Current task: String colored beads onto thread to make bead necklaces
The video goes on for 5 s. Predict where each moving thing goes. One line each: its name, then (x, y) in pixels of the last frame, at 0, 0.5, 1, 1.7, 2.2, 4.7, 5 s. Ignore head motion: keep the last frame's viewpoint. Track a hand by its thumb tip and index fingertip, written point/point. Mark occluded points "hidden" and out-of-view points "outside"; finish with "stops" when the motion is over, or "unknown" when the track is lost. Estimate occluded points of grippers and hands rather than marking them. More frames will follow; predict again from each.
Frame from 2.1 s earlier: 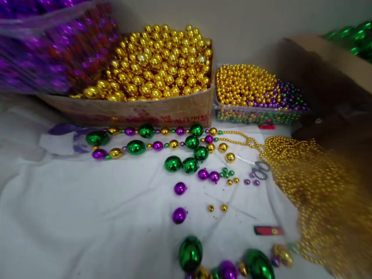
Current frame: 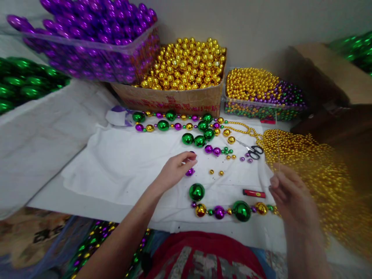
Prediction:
left hand: (195, 162)/(197, 159) (185, 169)/(187, 166) (205, 201)/(204, 180) (192, 178)/(192, 168) (183, 165)/(186, 161) (193, 186)/(193, 181) (217, 164)/(221, 163)
right hand: (278, 174)/(276, 167) (275, 179)/(273, 171) (286, 177)/(287, 168) (277, 177)/(274, 169) unknown

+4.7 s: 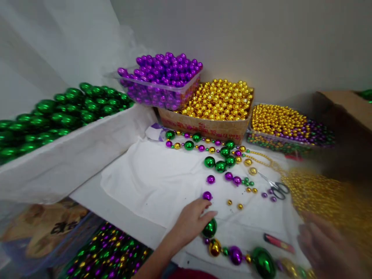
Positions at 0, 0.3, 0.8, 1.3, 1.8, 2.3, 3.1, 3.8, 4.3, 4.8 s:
long thin needle with thread: hidden hidden (291, 213) (248, 210) (245, 213) (243, 211) (232, 190) (233, 186) hidden hidden
small gold bead: (249, 190) (249, 190) (247, 187) (224, 182) (223, 183) (231, 188) (254, 217) hidden hidden hidden
left hand: (214, 213)/(213, 208) (241, 195)/(244, 195) (246, 189)/(247, 187) (223, 183)/(227, 183) (221, 183)/(228, 185) (232, 191)/(234, 190) (246, 201)/(248, 205) (253, 231)/(258, 215) (232, 221)/(234, 226) (225, 220)/(226, 224)
right hand: (311, 228)/(303, 215) (310, 231)/(302, 221) (302, 237)/(291, 226) (274, 242)/(264, 233) (270, 242)/(260, 234) (258, 232)/(250, 227) (253, 222)/(251, 205) (260, 214)/(255, 220) unknown

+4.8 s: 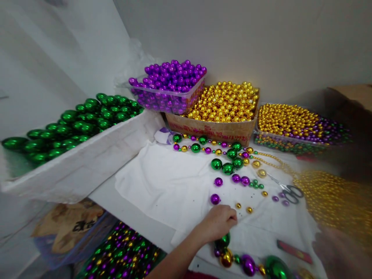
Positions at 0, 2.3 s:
left hand: (234, 221)/(234, 225) (217, 178)/(217, 179)

